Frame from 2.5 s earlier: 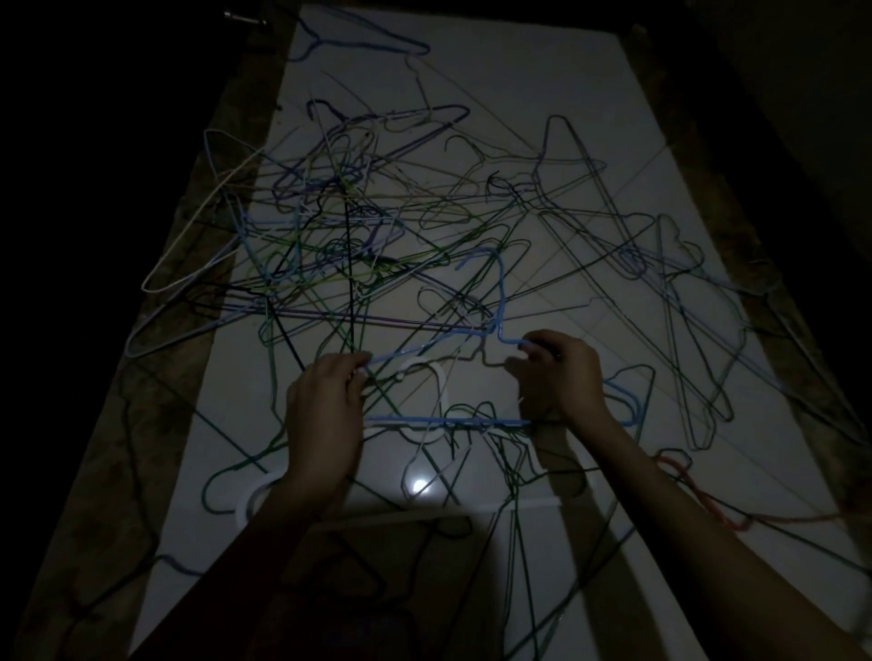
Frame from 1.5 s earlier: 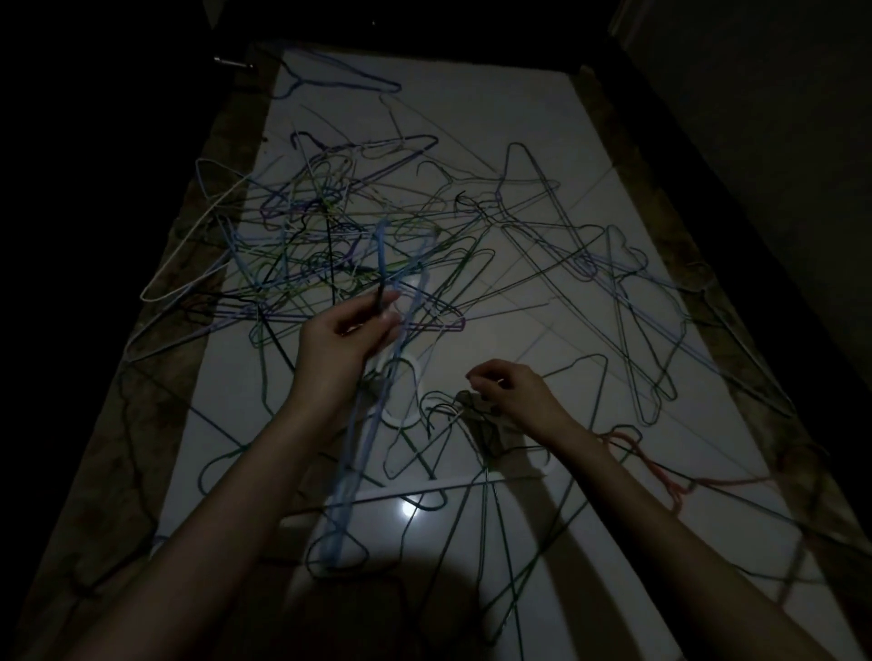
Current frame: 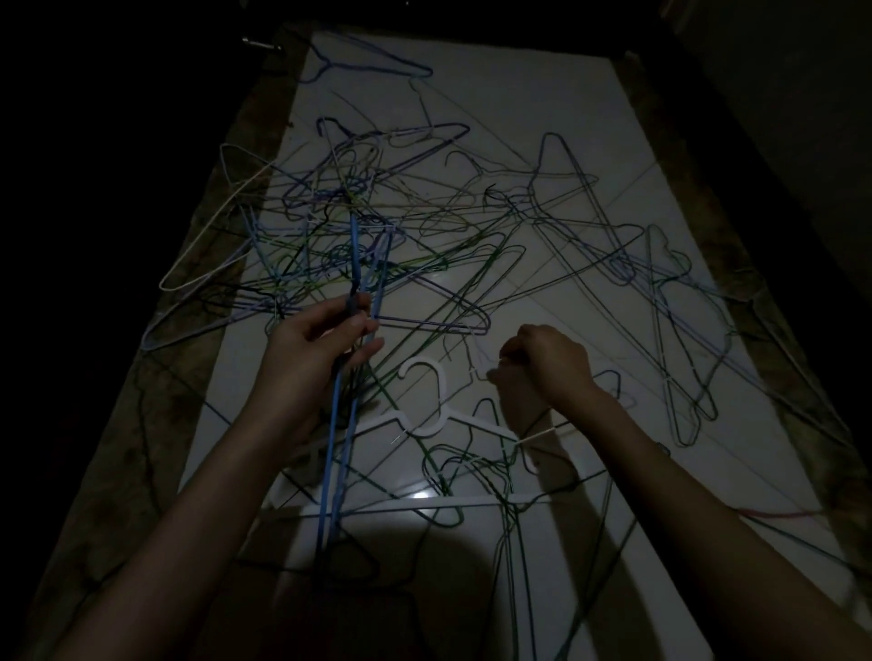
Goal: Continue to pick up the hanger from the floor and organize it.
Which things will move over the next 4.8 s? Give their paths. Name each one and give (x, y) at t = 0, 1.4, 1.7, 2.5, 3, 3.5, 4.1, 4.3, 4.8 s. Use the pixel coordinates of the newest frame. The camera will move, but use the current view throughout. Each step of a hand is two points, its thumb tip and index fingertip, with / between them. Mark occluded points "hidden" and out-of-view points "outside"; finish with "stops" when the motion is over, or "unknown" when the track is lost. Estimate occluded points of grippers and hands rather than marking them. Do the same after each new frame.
light blue plastic hanger: (353, 375) (367, 392) (363, 392) (376, 382) stops
thin white wire hanger: (470, 416) (478, 383) (466, 412) (458, 411) (457, 411) (471, 413) (530, 384) (530, 382) (514, 377)
purple wire hanger: (368, 303) (388, 288) (380, 297) (377, 299) (378, 301) (383, 315) (384, 312) (383, 308) (391, 312)
left hand: (361, 316)/(372, 300) (377, 338)/(386, 321) (377, 337)/(384, 321) (387, 347)/(394, 330) stops
right hand: (500, 359)/(502, 350) (520, 353)/(518, 352) (504, 375)/(505, 380) (467, 374)/(479, 334) (470, 367)/(477, 343) (456, 378)/(481, 387) (469, 347)/(473, 347) (473, 342)/(476, 340) (490, 307)/(494, 309)

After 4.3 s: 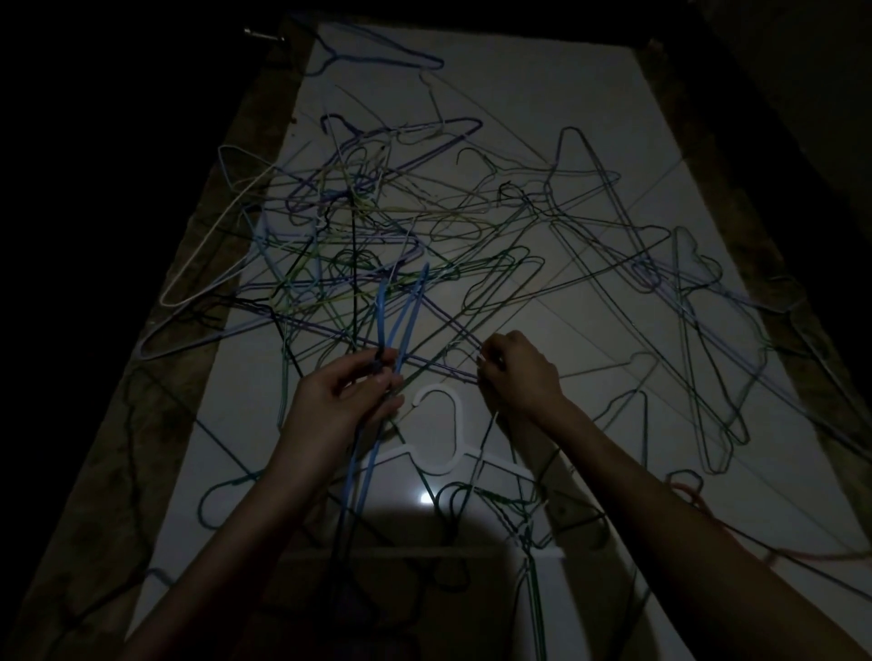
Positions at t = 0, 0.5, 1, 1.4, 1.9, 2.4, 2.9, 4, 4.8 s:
light blue plastic hanger: (373, 413) (369, 413) (331, 393) (387, 421) (407, 434) (367, 444) (333, 442) (321, 414) (324, 419)
thin white wire hanger: (545, 402) (528, 397) (540, 352) (463, 391) (435, 402) (386, 444) (350, 458) (359, 415) (368, 412)
thick white plastic hanger: (435, 507) (435, 507) (435, 507) (435, 507) (435, 507) (435, 507) (435, 494) (493, 282) (506, 170)
left hand: (388, 370)/(399, 354) (383, 369)/(393, 354) (360, 317)/(368, 303) (419, 331)/(425, 329) (439, 355)/(443, 332) (397, 371)/(402, 355) (365, 369)/(379, 351) (356, 339)/(370, 315) (356, 348)/(364, 323)
right hand: (483, 357)/(487, 354) (503, 320)/(507, 321) (555, 239)/(558, 246) (489, 255)/(502, 270) (437, 305)/(435, 305) (468, 448)/(472, 429) (495, 448)/(495, 427) (555, 319)/(561, 305) (549, 251)/(560, 228)

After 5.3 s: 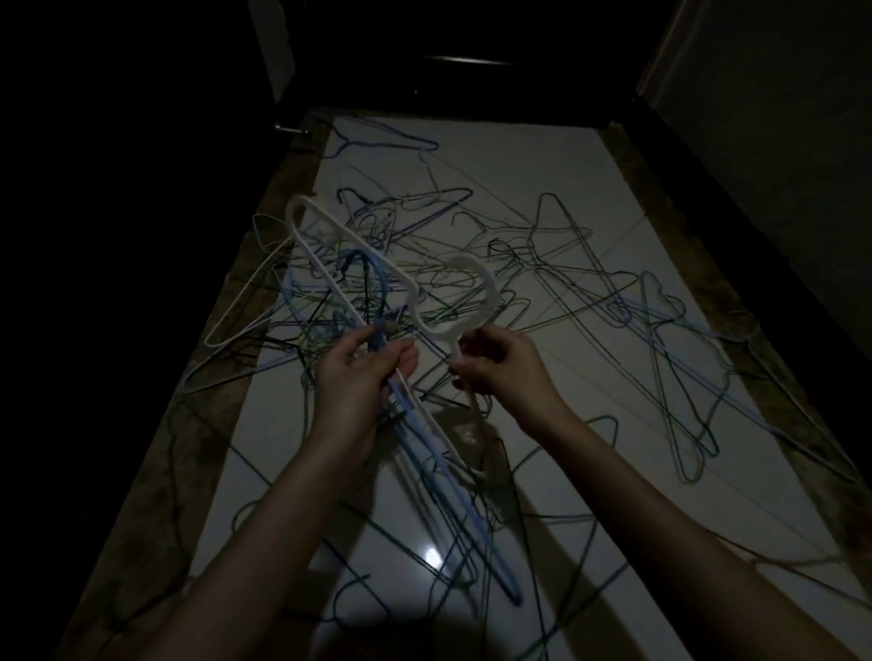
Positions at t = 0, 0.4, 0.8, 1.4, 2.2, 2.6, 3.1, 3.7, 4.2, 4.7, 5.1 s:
light blue plastic hanger: (406, 406) (414, 425) (425, 419) (404, 418) (373, 403) (352, 389) (347, 361) (362, 323) (360, 262) (356, 276) (356, 295)
thin white wire hanger: (411, 416) (441, 431) (438, 428) (414, 418) (390, 399) (387, 395) (388, 367) (389, 336) (384, 280) (385, 293) (384, 302)
thick white plastic hanger: (402, 334) (419, 379) (429, 382) (409, 373) (385, 374) (378, 370) (375, 351) (402, 308) (397, 239) (388, 253) (392, 265)
green wire hanger: hidden hidden hidden hidden hidden hidden hidden (456, 507) (457, 470) (456, 470) (462, 458)
left hand: (399, 341)/(391, 324) (415, 364)/(410, 344) (424, 363)/(412, 334) (415, 353)/(410, 332) (364, 335)/(365, 325) (343, 327)/(345, 321) (337, 306)/(338, 298) (363, 253)/(366, 242) (364, 191)/(366, 177) (357, 211)/(361, 198) (346, 229)/(346, 217)
right hand: (451, 363)/(455, 349) (446, 373)/(446, 372) (439, 372)/(441, 366) (463, 465)/(457, 462) (453, 450)/(448, 454) (464, 421)/(463, 428) (468, 398)/(472, 404) (470, 389)/(464, 378) (457, 404)/(433, 401) (458, 402)/(446, 402) (466, 392)/(456, 387)

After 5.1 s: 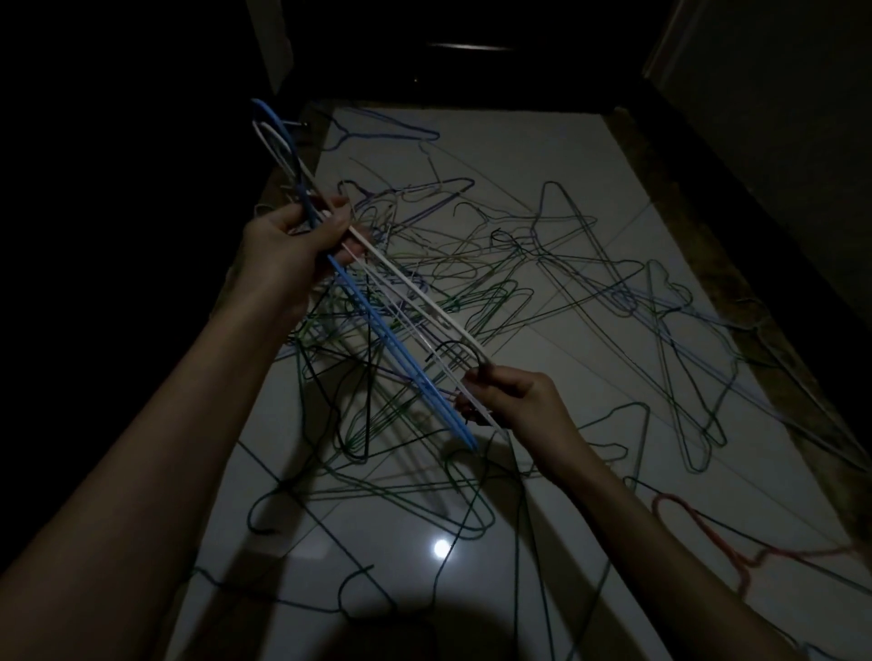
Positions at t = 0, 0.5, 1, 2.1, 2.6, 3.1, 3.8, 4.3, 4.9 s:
light blue plastic hanger: (353, 286) (349, 295) (340, 234) (326, 360) (335, 380) (346, 375) (422, 406) (428, 414) (392, 415)
thin white wire hanger: (381, 293) (368, 298) (351, 248) (347, 367) (357, 387) (365, 381) (436, 406) (440, 413) (404, 415)
thick white plastic hanger: (381, 252) (372, 257) (357, 216) (348, 339) (357, 345) (362, 347) (444, 386) (444, 387) (405, 389)
green wire hanger: (463, 450) (461, 444) (482, 479) (553, 434) (535, 448) (557, 371) (470, 404) (463, 413) (438, 442)
left hand: (341, 219)/(342, 207) (339, 226)/(341, 212) (324, 167)/(324, 147) (336, 280)/(340, 257) (354, 297)/(358, 274) (363, 298)/(365, 286) (448, 335)/(439, 300) (455, 365)/(454, 332) (418, 359)/(417, 339)
right hand: (467, 383)/(456, 379) (472, 378)/(461, 377) (468, 393)/(457, 387) (538, 328)/(534, 357) (510, 356)/(511, 388) (576, 266)/(564, 290) (460, 295)/(457, 301) (446, 318)/(445, 326) (470, 446)/(473, 443)

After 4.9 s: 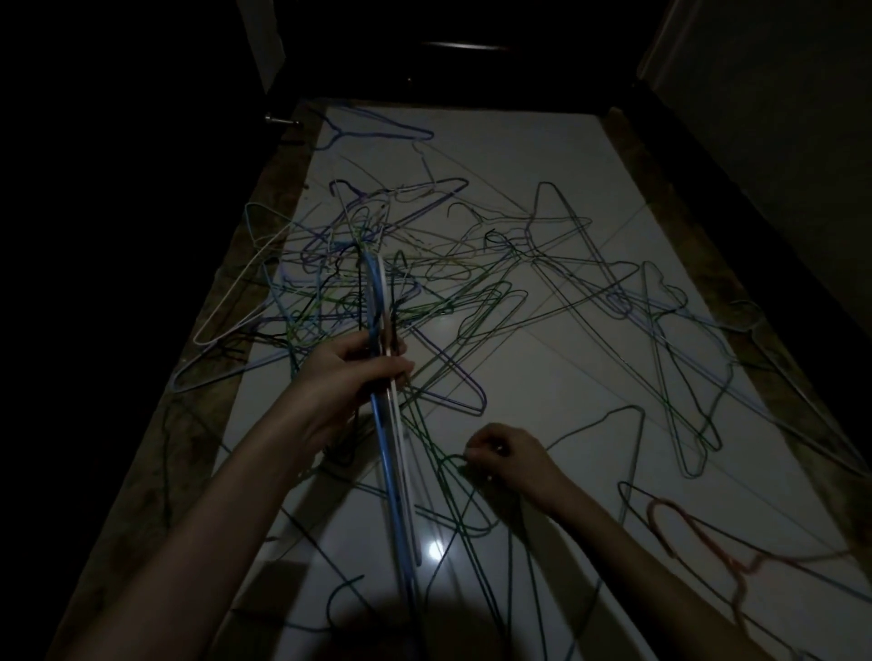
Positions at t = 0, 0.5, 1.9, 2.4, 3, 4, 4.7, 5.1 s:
light blue plastic hanger: (381, 423) (321, 423) (296, 428) (274, 430) (272, 427) (246, 437) (247, 426) (248, 427)
thin white wire hanger: (394, 423) (334, 422) (309, 420) (288, 416) (285, 420) (258, 428) (260, 417) (265, 418)
thick white plastic hanger: (395, 395) (338, 401) (311, 399) (289, 396) (288, 397) (260, 406) (265, 391) (269, 392)
green wire hanger: (429, 450) (365, 449) (345, 454) (325, 456) (321, 452) (294, 461) (292, 451) (293, 452)
dark green wire hanger: hidden (381, 468) (434, 404) (421, 408) (414, 422) (430, 444) (504, 366) (486, 397)
black wire hanger: (341, 354) (341, 354) (399, 311) (398, 309) (398, 309) (398, 309) (399, 300) (414, 301)
left hand: (408, 364)/(407, 343) (353, 371)/(354, 347) (326, 364)/(328, 339) (306, 368)/(306, 342) (300, 371)/(299, 347) (276, 370)/(274, 349) (279, 354)/(283, 334) (280, 357)/(284, 339)
right hand: (463, 452)/(466, 449) (399, 508)/(407, 487) (581, 426)/(586, 416) (473, 404)/(481, 399) (458, 411)/(453, 404) (412, 474)/(408, 474) (493, 343)/(484, 340) (493, 378)/(482, 380)

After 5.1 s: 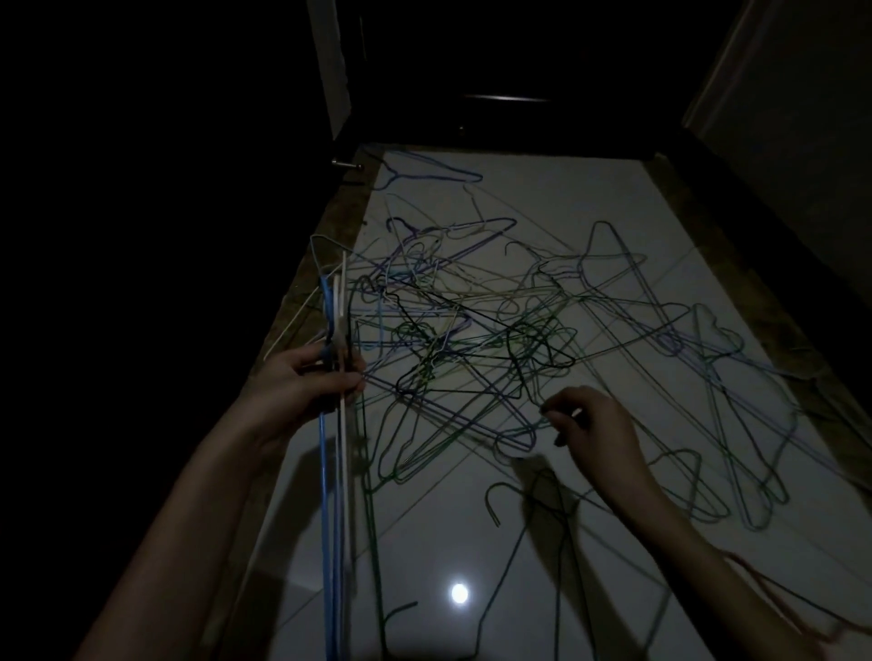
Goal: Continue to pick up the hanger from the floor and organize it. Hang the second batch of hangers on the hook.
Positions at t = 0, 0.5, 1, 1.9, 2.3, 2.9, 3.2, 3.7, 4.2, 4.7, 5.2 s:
light blue plastic hanger: (328, 443) (330, 445) (331, 445) (331, 448) (301, 434) (354, 428) (421, 451) (452, 461) (471, 419) (461, 350) (475, 202)
thin white wire hanger: (343, 436) (342, 438) (344, 434) (342, 442) (316, 428) (381, 429) (447, 446) (478, 460) (481, 413) (460, 354) (475, 208)
thick white plastic hanger: (347, 412) (348, 415) (349, 415) (348, 416) (326, 395) (401, 403) (471, 427) (499, 434) (485, 394) (462, 326) (454, 171)
green wire hanger: (367, 470) (368, 476) (370, 474) (369, 474) (345, 461) (414, 444) (467, 468) (488, 481) (491, 427) (469, 368) (487, 221)
dark green wire hanger: (545, 429) (571, 431) (573, 440) (602, 473) (560, 446) (573, 423) (522, 437) (511, 449) (500, 421) (477, 368) (496, 222)
black wire hanger: (477, 334) (483, 341) (482, 350) (461, 432) (457, 433) (468, 442) stops
left hand: (359, 380)/(364, 363) (361, 384)/(364, 366) (359, 386)/(361, 367) (361, 391)/(361, 375) (340, 363)/(341, 342) (421, 376)/(424, 357) (489, 405)/(495, 387) (521, 419)/(534, 369) (495, 349)/(498, 330) (494, 343)/(499, 292) (473, 181)/(468, 111)
right hand: (553, 411)/(542, 412) (606, 390)/(590, 394) (606, 409)/(591, 414) (639, 434)/(624, 433) (595, 394)/(585, 396) (604, 377)/(601, 384) (545, 386)/(542, 393) (529, 375)/(526, 370) (494, 417)/(497, 402) (532, 392)/(529, 356) (569, 224)/(563, 173)

